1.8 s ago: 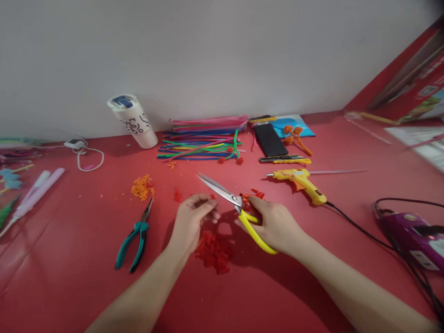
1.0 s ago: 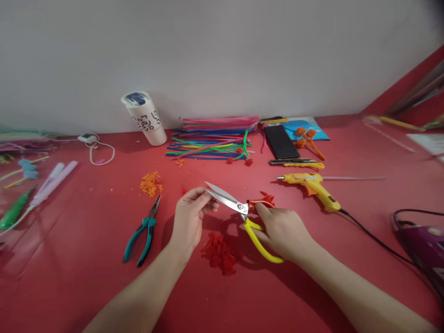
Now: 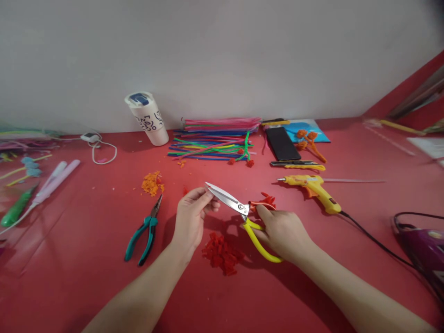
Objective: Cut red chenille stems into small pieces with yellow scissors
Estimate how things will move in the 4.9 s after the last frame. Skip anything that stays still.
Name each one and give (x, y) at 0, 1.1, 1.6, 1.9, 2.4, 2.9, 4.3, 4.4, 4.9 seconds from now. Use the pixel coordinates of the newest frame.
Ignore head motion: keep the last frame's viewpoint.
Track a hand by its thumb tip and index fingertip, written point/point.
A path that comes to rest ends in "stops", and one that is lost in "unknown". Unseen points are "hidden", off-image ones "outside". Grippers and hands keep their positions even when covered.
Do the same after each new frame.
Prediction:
yellow-handled scissors: (245, 211) (259, 204) (256, 205) (247, 208) (246, 209) (245, 211) (263, 204) (264, 202) (255, 208)
small red chenille piece: (208, 189) (245, 220) (244, 219) (215, 190) (211, 190) (210, 189) (243, 215) (248, 223) (246, 222)
left hand: (212, 193)/(213, 192) (249, 226)/(250, 228) (246, 224)/(244, 222) (218, 196)/(216, 196) (214, 194)/(214, 194) (215, 194)/(215, 194) (244, 219)/(244, 222) (248, 227)/(247, 232) (250, 229)/(247, 226)
right hand: (247, 224)/(259, 219) (245, 222)/(248, 222) (247, 219)/(253, 223) (248, 223)/(258, 219) (248, 225)/(259, 220) (248, 225)/(259, 221) (248, 217)/(249, 217) (249, 218)/(246, 217) (247, 222)/(253, 226)

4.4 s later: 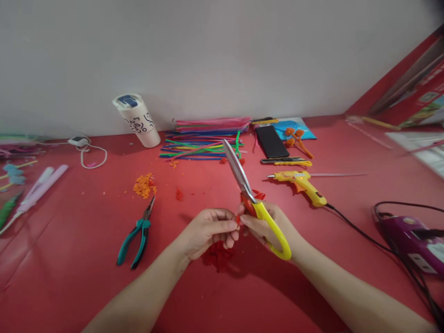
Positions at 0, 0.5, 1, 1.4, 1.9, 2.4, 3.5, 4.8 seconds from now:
yellow-handled scissors: (253, 199) (244, 205) (236, 205) (235, 208) (235, 208) (235, 209) (256, 198) (236, 208)
small red chenille piece: (238, 220) (236, 219) (206, 191) (199, 189) (199, 188) (198, 188) (239, 220) (199, 189)
left hand: (238, 223)/(237, 228) (240, 226)/(238, 223) (209, 196)/(206, 196) (203, 194)/(201, 193) (202, 193)/(201, 193) (201, 192)/(201, 194) (239, 221)/(240, 223) (203, 193)/(204, 195)
right hand: (238, 215)/(237, 214) (238, 219)/(243, 222) (238, 219)/(248, 214) (236, 222)/(249, 218) (236, 222)/(250, 217) (236, 222)/(249, 218) (238, 214)/(241, 217) (237, 221)/(249, 217)

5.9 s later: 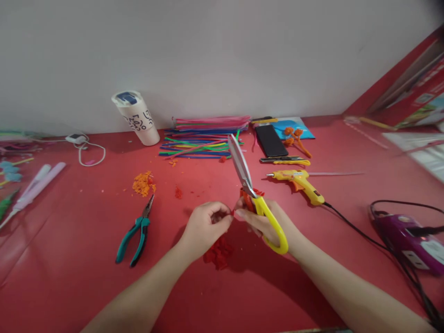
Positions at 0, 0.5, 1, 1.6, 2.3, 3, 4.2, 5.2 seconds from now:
yellow-handled scissors: (253, 195) (254, 196) (255, 184) (244, 202) (244, 203) (247, 202) (235, 206) (234, 206)
small red chenille piece: hidden hidden (204, 205) (232, 212) (232, 216) (234, 215) (201, 187) (198, 185)
left hand: (230, 217)/(231, 219) (235, 215)/(235, 223) (205, 209)/(215, 203) (231, 213)/(229, 210) (236, 219)/(235, 221) (236, 218)/(237, 222) (204, 191)/(204, 191) (201, 191)/(202, 190)
right hand: (236, 211)/(239, 212) (237, 211)/(240, 215) (264, 196)/(265, 195) (235, 218)/(238, 216) (236, 216)/(241, 218) (237, 216)/(242, 216) (237, 219)/(249, 214) (233, 219)/(247, 213)

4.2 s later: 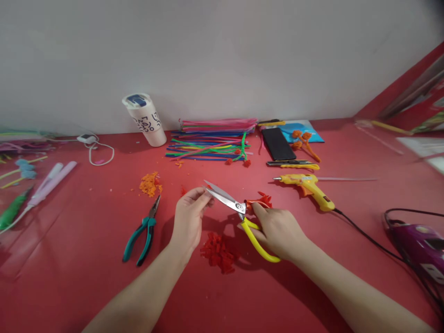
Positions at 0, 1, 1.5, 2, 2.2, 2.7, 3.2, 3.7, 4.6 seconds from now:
yellow-handled scissors: (241, 209) (240, 209) (240, 209) (240, 209) (241, 208) (266, 196) (257, 202) (242, 207) (243, 209)
small red chenille piece: (208, 189) (206, 188) (206, 188) (206, 186) (211, 189) (242, 217) (242, 219) (212, 190) (208, 187)
left hand: (211, 193)/(211, 193) (208, 193)/(209, 192) (208, 192)/(210, 192) (208, 192)/(209, 193) (214, 194)/(214, 195) (242, 221)/(243, 225) (244, 224)/(245, 225) (214, 194)/(214, 194) (210, 192)/(210, 195)
right hand: (243, 223)/(255, 218) (240, 223)/(253, 217) (240, 223)/(254, 218) (243, 221)/(255, 220) (242, 221)/(253, 221) (246, 213)/(244, 217) (245, 218)/(249, 222) (243, 223)/(252, 218) (244, 223)/(255, 218)

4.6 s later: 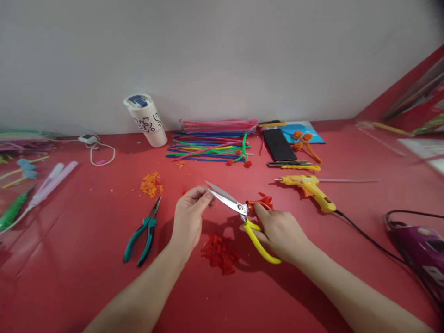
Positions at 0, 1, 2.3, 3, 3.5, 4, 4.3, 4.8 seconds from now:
yellow-handled scissors: (243, 210) (259, 203) (241, 209) (241, 209) (242, 208) (266, 199) (265, 200) (244, 205)
small red chenille piece: (209, 188) (236, 208) (209, 189) (207, 188) (208, 187) (240, 214) (246, 221) (218, 193)
left hand: (211, 193)/(212, 195) (236, 211)/(237, 212) (212, 195)/(213, 194) (212, 194)/(212, 195) (212, 193)/(212, 195) (241, 217)/(242, 222) (247, 225)/(248, 226) (221, 198)/(219, 199)
right hand: (245, 224)/(256, 219) (246, 214)/(247, 217) (241, 223)/(254, 218) (241, 224)/(255, 219) (245, 222)/(257, 221) (247, 212)/(245, 215) (245, 215)/(250, 221) (243, 222)/(255, 218)

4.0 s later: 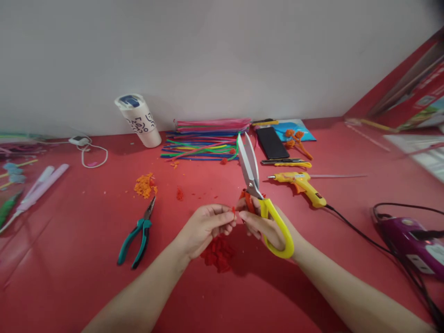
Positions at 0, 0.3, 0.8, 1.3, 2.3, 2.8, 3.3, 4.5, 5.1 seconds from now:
yellow-handled scissors: (259, 196) (257, 197) (238, 203) (236, 207) (236, 208) (251, 200) (248, 204) (241, 207) (244, 207)
small red chenille piece: (234, 212) (239, 218) (212, 192) (202, 189) (200, 188) (221, 199) (237, 219) hidden hidden
left hand: (234, 215)/(236, 219) (240, 222)/(241, 223) (214, 197)/(212, 198) (205, 193)/(206, 193) (204, 193)/(205, 193) (223, 203)/(222, 207) (233, 224)/(236, 226) (232, 216)/(230, 219) (235, 218)/(235, 218)
right hand: (240, 210)/(238, 213) (238, 213)/(243, 219) (237, 220)/(248, 216) (235, 221)/(248, 216) (237, 221)/(249, 219) (240, 212)/(242, 216) (243, 217)/(248, 219) (237, 220)/(241, 222) (238, 218)/(245, 220)

